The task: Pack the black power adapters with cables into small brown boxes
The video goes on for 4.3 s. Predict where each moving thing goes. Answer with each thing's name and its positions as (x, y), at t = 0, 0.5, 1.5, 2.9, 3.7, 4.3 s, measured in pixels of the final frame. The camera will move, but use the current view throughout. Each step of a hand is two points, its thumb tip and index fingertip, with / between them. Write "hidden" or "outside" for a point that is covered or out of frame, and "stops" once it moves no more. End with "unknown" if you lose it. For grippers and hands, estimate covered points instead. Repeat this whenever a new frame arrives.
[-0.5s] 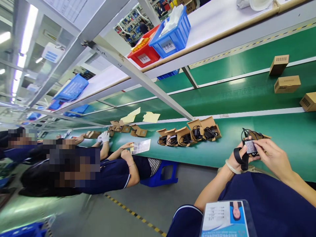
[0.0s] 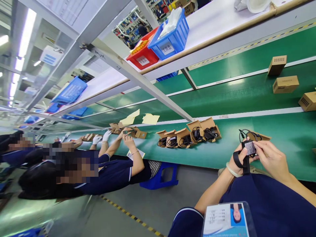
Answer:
black rubber strap: (241, 162) (243, 162) (248, 166) (243, 160) (245, 161) (233, 153)
left hand: (247, 150)/(250, 140) (248, 150)/(249, 140) (256, 153)/(252, 141) (246, 144)/(247, 139) (250, 146)/(257, 146) (239, 140)/(251, 140)
right hand: (257, 149)/(252, 144) (256, 147)/(253, 146) (259, 148)/(258, 148) (253, 148)/(258, 151) (255, 162)/(261, 168) (258, 143)/(266, 152)

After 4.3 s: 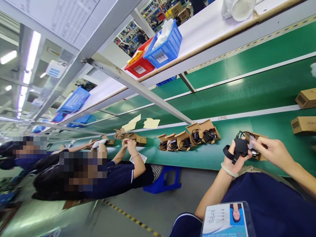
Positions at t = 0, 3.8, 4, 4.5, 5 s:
black power adapter with cable: (241, 147) (177, 140) stops
open brown box with adapter inside: hidden hidden hidden outside (277, 139)
left hand: (235, 141)/(247, 141) (142, 136)/(140, 137) unknown
right hand: (253, 143)/(261, 152) (182, 144)/(185, 145) (196, 143)/(196, 143) (290, 140)/(290, 141) (262, 148)/(262, 151)

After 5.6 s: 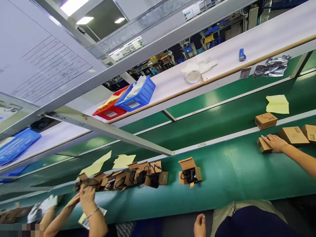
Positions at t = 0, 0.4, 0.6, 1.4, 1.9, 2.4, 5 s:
small brown cardboard box: (265, 144) (243, 167) (233, 183) (229, 183) (231, 187) (232, 183) (218, 191)
left hand: (200, 209)/(198, 211) (224, 192)/(224, 195) (235, 188)/(235, 194) (231, 186)/(235, 194) (234, 195)/(235, 200) (236, 195)/(231, 198) (225, 186)/(227, 188)
right hand: (269, 151)/(261, 136) (245, 171)/(241, 157) (238, 181)/(233, 170) (234, 188)/(229, 172) (233, 184)/(228, 174) (239, 166)/(236, 158) (235, 204)/(236, 201)

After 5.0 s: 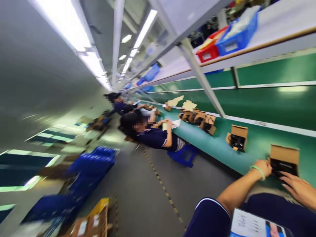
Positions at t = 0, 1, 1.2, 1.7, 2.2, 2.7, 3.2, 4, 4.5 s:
small brown cardboard box: (284, 162) (290, 155) stops
black power adapter with cable: (283, 169) (283, 169) (284, 166) (277, 154) (283, 159) (285, 161) (285, 161) (298, 157) (302, 163)
black rubber strap: hidden hidden hidden (282, 153) outside stops
left hand: (277, 166)/(277, 169) (270, 165)/(269, 166) (275, 166)/(270, 158) (282, 154)/(285, 155) (269, 148)/(284, 157) (270, 149)/(285, 161) unknown
right hand: (280, 186)/(279, 184) (275, 163)/(274, 161) (286, 159)/(285, 158) (300, 152)/(297, 151) (292, 162)/(284, 156) (292, 163)/(285, 157) (291, 162)/(284, 157) (300, 161)/(298, 161) (297, 162)/(301, 170)

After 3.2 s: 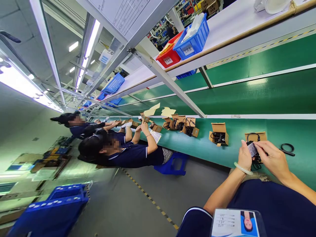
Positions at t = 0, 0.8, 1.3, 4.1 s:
black power adapter with cable: (252, 149) (259, 144) (261, 148) (261, 141)
right hand: (258, 148)/(253, 145) (264, 145)/(264, 145) (262, 147)/(266, 153) (272, 164)/(265, 152)

